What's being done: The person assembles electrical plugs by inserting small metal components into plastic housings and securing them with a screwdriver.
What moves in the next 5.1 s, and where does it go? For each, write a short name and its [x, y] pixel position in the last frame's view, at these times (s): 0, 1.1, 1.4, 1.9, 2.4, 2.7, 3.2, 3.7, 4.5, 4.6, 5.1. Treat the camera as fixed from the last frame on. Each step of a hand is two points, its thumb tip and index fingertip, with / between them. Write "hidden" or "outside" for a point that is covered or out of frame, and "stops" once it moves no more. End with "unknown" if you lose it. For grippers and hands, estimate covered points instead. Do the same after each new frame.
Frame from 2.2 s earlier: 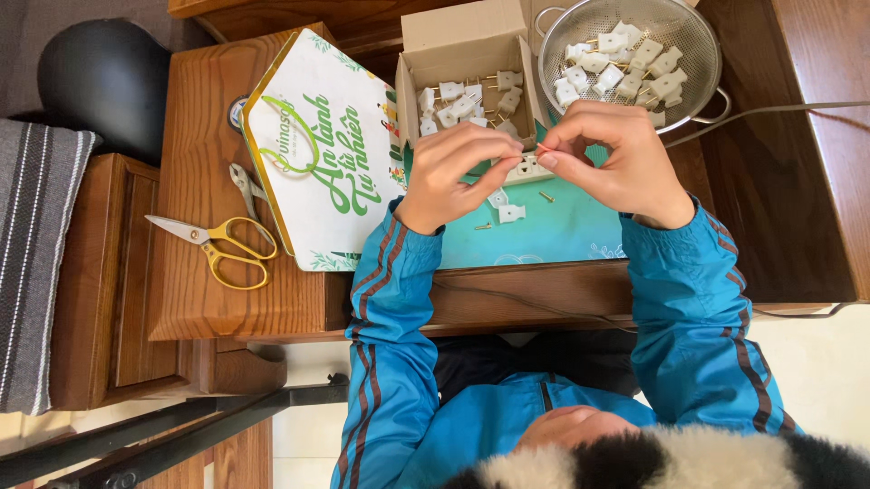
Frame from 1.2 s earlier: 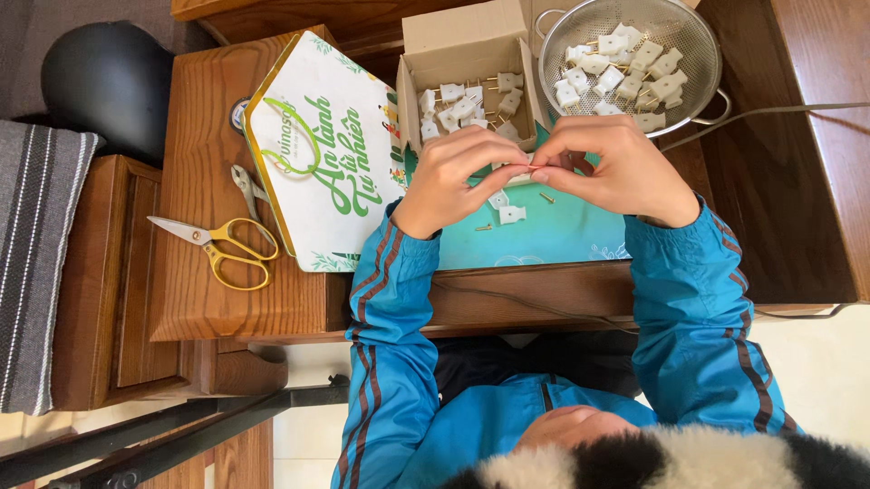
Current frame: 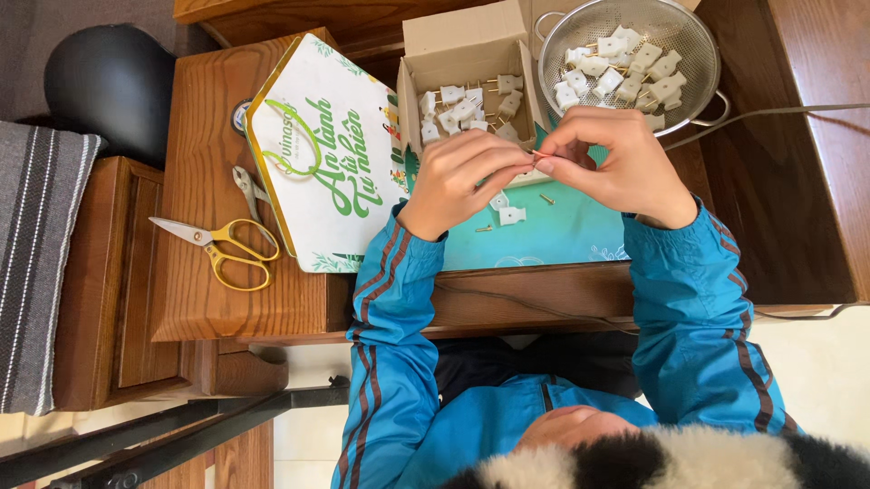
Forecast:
left hand: [527, 161]/[533, 162] [521, 154]/[521, 149] [514, 151]/[522, 151] [529, 158]/[535, 147] [518, 161]/[530, 153] [525, 158]/[527, 153] [524, 162]/[528, 160] [524, 161]/[539, 156] [528, 164]/[525, 153] [527, 162]/[528, 152] [524, 159]/[529, 162]
right hand: [541, 159]/[540, 159] [539, 149]/[539, 150] [540, 139]/[537, 142] [546, 146]/[546, 151] [548, 150]/[549, 155] [546, 146]/[547, 155] [545, 147]/[546, 150] [549, 146]/[550, 153] [544, 149]/[548, 153] [546, 143]/[549, 149] [539, 150]/[540, 152]

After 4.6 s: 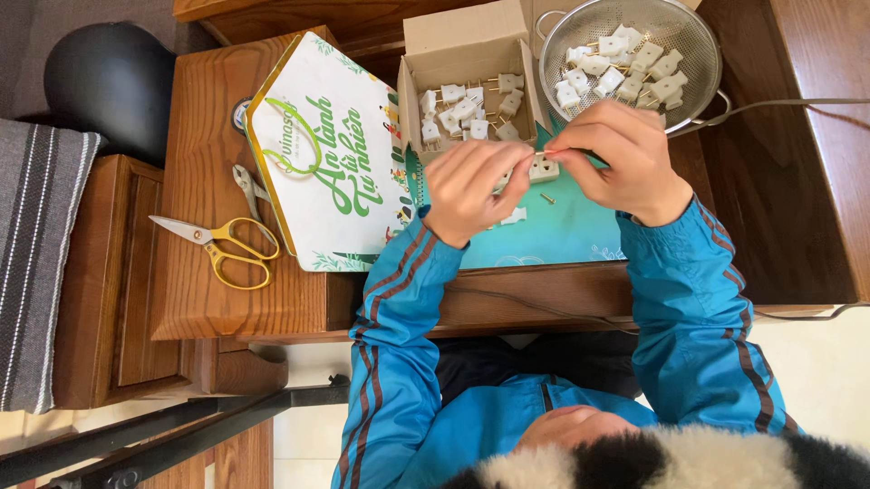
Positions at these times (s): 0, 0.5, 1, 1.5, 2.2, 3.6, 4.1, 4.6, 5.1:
dark power cord with red wire ends: [553, 152] [537, 157] [534, 156] [558, 149] [559, 155] [542, 154] [552, 149] [557, 153] [560, 159]

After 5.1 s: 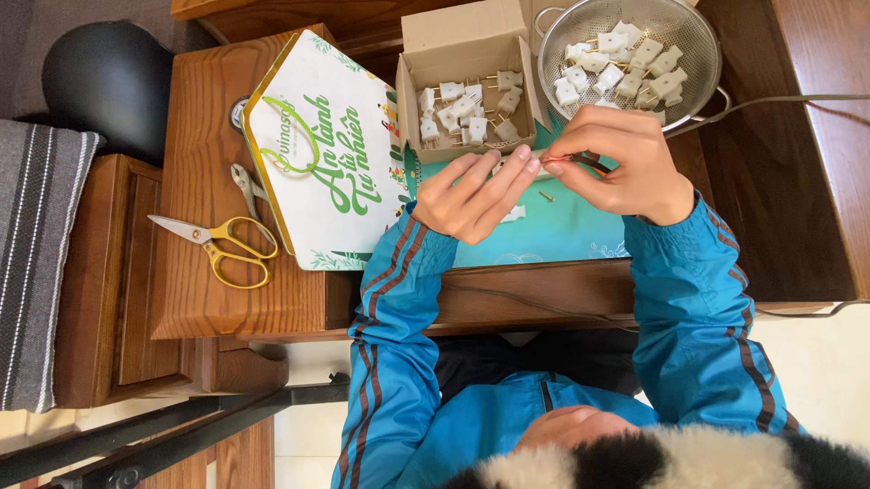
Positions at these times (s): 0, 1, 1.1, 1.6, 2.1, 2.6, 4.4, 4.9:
dark power cord with red wire ends: [559, 158] [542, 143] [547, 140] [549, 143] [548, 143] [546, 141] hidden [563, 83]
left hand: [522, 175]/[534, 164] [518, 144]/[528, 140] [521, 148]/[528, 140] [536, 159]/[525, 129] [525, 150]/[524, 145] [512, 142]/[507, 147] [479, 174]/[476, 158] [484, 218]/[480, 217]
right hand: [544, 153]/[545, 162] [542, 133]/[541, 140] [541, 136]/[545, 136] [539, 142]/[544, 144] [538, 143]/[544, 144] [540, 140]/[545, 143] [596, 12]/[616, 42] [562, 85]/[560, 82]

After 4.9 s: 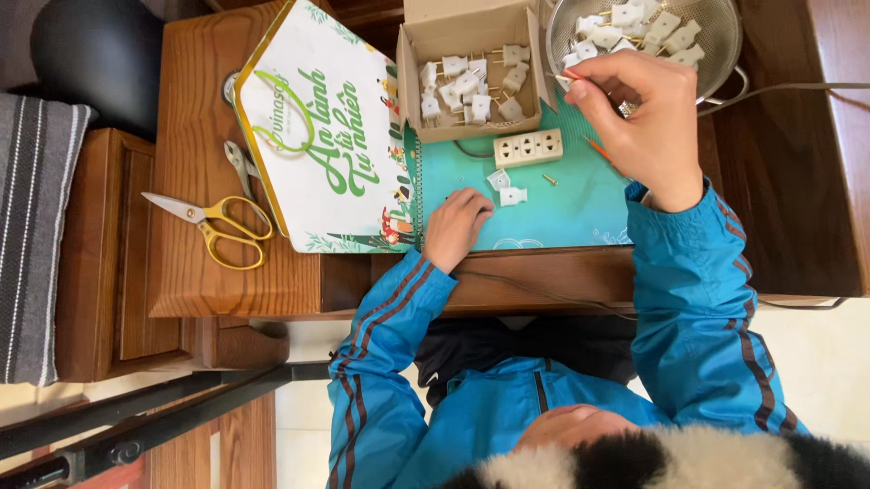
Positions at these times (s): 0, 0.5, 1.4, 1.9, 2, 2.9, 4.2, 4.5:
dark power cord with red wire ends: [574, 77] [561, 95] [541, 112] [540, 107] [540, 109] [541, 110] stops
left hand: [491, 212]/[487, 211] [490, 194]/[490, 192] [530, 131]/[526, 114] [530, 127]/[528, 112] [527, 126]/[527, 112] [528, 126]/[521, 113] [524, 131]/[527, 118] [530, 132]/[527, 120]
right hand: [572, 80]/[571, 76] [560, 96]/[558, 93] [536, 115]/[531, 110] [538, 112]/[534, 107] [534, 115]/[533, 108] [531, 118]/[532, 109] [529, 122]/[539, 112] [528, 123]/[538, 114]

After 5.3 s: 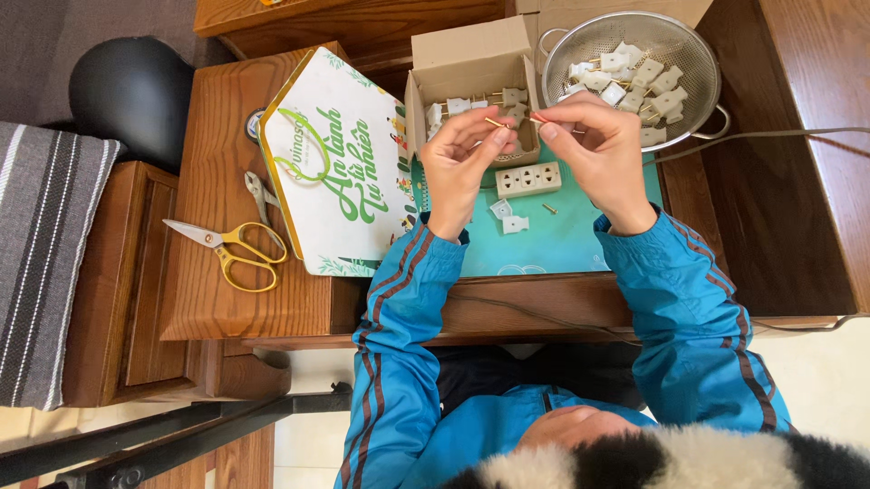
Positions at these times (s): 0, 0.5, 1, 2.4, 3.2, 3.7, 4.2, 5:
dark power cord with red wire ends: [542, 122] [542, 128] [546, 135] stops
brass plug pin: [496, 124] [493, 123] [498, 127] [509, 133] stops
left hand: [508, 133]/[497, 108] [503, 131]/[491, 103] [505, 139]/[502, 112] [515, 142]/[511, 120] [522, 147]/[522, 131] [520, 147]/[522, 131] [518, 145]/[514, 122] [517, 145]/[513, 120]
right hand: [540, 124]/[537, 110] [541, 130]/[545, 122] [541, 135]/[550, 139] [528, 137]/[536, 143] stops

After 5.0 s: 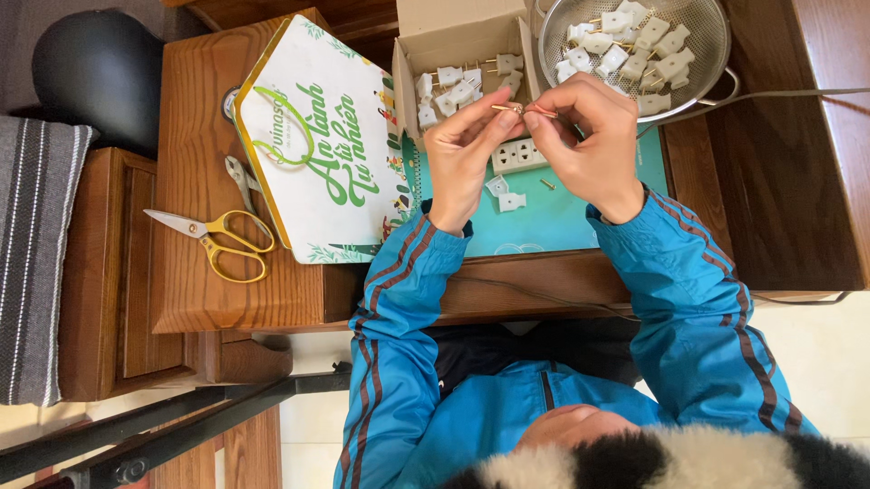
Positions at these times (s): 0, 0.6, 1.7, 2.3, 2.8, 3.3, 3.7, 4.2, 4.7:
dark power cord with red wire ends: [542, 111] [543, 112] [530, 110] [529, 112] [528, 106] [529, 113] [529, 115] [555, 134] [573, 161]
brass plug pin: [506, 107] [508, 108] [497, 105] [499, 108] [500, 106] [497, 102] [496, 103] [509, 108] [545, 132]
left hand: [512, 119]/[507, 91] [513, 120]/[510, 92] [504, 112]/[518, 107] [509, 115]/[523, 114] [511, 114]/[523, 104] [506, 111]/[519, 111] [506, 112]/[518, 111] [521, 116]/[533, 108] [556, 138]/[568, 130]
right hand: [531, 108]/[536, 118] [534, 109]/[539, 120] [527, 109]/[523, 105] [527, 113]/[543, 106] [525, 105]/[541, 104] [516, 112]/[545, 114] [511, 115]/[544, 120] [605, 90]/[608, 100] [608, 159]/[620, 153]

